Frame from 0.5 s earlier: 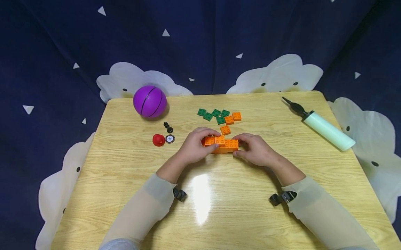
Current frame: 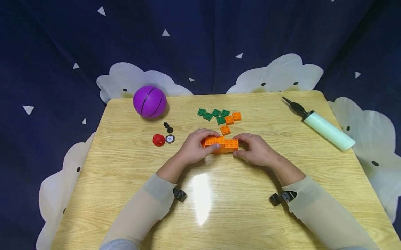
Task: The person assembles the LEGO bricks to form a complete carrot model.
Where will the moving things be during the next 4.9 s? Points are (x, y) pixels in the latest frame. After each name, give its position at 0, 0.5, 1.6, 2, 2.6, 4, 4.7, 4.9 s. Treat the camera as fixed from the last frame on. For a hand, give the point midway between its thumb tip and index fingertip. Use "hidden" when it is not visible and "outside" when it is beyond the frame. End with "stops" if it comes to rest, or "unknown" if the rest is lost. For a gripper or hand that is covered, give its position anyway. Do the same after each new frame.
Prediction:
left hand: (221, 141) (222, 141) (214, 142) (208, 144) stops
right hand: (234, 147) (234, 146) (235, 147) (234, 146) (235, 146) (232, 131) stops

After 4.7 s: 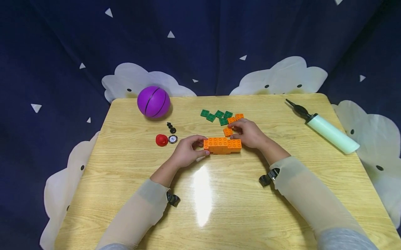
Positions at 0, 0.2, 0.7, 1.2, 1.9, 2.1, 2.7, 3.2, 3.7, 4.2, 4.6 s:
small orange square brick: (228, 132) (229, 133) (233, 133) (235, 133) (235, 133) (235, 135) (233, 140) stops
right hand: (231, 132) (232, 133) (236, 132) (238, 132) (237, 133) (236, 135) (235, 140) stops

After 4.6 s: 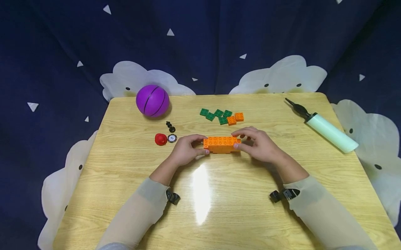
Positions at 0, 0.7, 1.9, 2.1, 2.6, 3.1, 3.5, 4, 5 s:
small orange square brick: (239, 117) (239, 117) (240, 117) (240, 117) (240, 118) (242, 120) (243, 121) (242, 122) (237, 128)
right hand: (235, 140) (239, 126) (242, 116) (241, 115) (241, 117) (244, 120) (245, 121) (243, 122) (237, 128)

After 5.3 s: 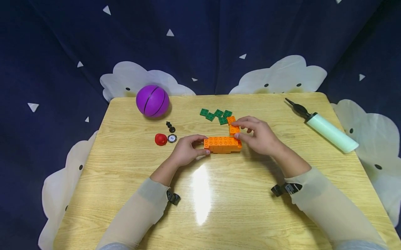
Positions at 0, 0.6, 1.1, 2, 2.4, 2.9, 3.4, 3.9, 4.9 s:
small orange square brick: (234, 130) (230, 135) (229, 138) stops
right hand: (235, 130) (231, 136) (230, 138) (229, 139) (229, 140) (229, 140) (232, 132) (233, 127) (233, 121)

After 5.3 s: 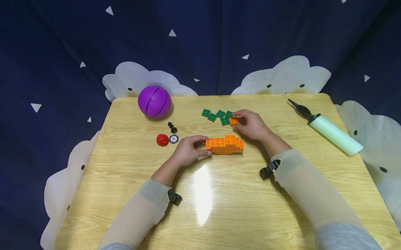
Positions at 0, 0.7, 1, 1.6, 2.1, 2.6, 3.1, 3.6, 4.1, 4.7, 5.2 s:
small orange square brick: (234, 122) (234, 123) (235, 123) (232, 123) (228, 124) (223, 127) (221, 133) (220, 138) stops
right hand: (234, 121) (236, 122) (238, 122) (234, 123) (230, 124) (225, 127) (223, 133) (222, 138) (223, 140) stops

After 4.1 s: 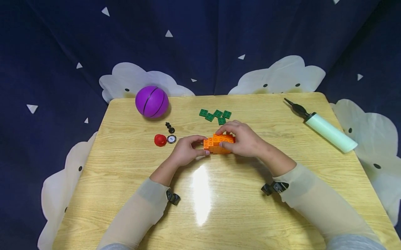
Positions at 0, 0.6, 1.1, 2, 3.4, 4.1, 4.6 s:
right hand: (220, 139) (221, 141) (221, 141) (227, 125) (224, 120) (227, 123) (228, 125)

